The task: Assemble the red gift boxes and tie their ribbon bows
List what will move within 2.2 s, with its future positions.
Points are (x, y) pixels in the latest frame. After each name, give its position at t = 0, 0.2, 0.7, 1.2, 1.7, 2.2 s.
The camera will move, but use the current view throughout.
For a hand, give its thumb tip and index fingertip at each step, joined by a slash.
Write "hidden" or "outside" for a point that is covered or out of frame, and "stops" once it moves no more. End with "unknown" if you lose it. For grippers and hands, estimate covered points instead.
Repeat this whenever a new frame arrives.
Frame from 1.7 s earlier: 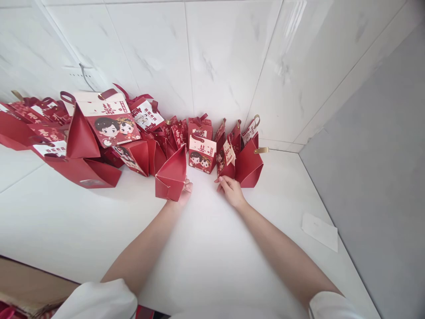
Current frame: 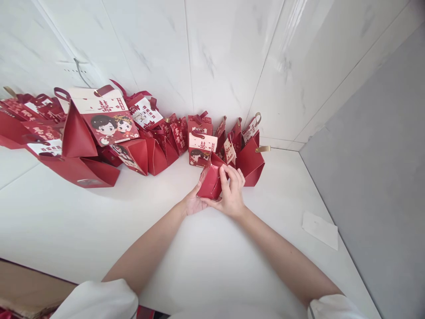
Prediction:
red floral gift box with Chinese characters: (211, 179) (211, 179) (212, 178) (212, 179) (212, 179) (202, 172)
left hand: (201, 180)/(218, 180) (202, 181)/(218, 181) (202, 179)/(219, 180) (203, 180)/(219, 181) (204, 180)/(220, 180) (190, 172)/(193, 164)
right hand: (203, 197)/(222, 168) (203, 198)/(222, 168) (209, 189)/(223, 167) (212, 188)/(224, 168) (212, 188)/(225, 168) (215, 183)/(215, 177)

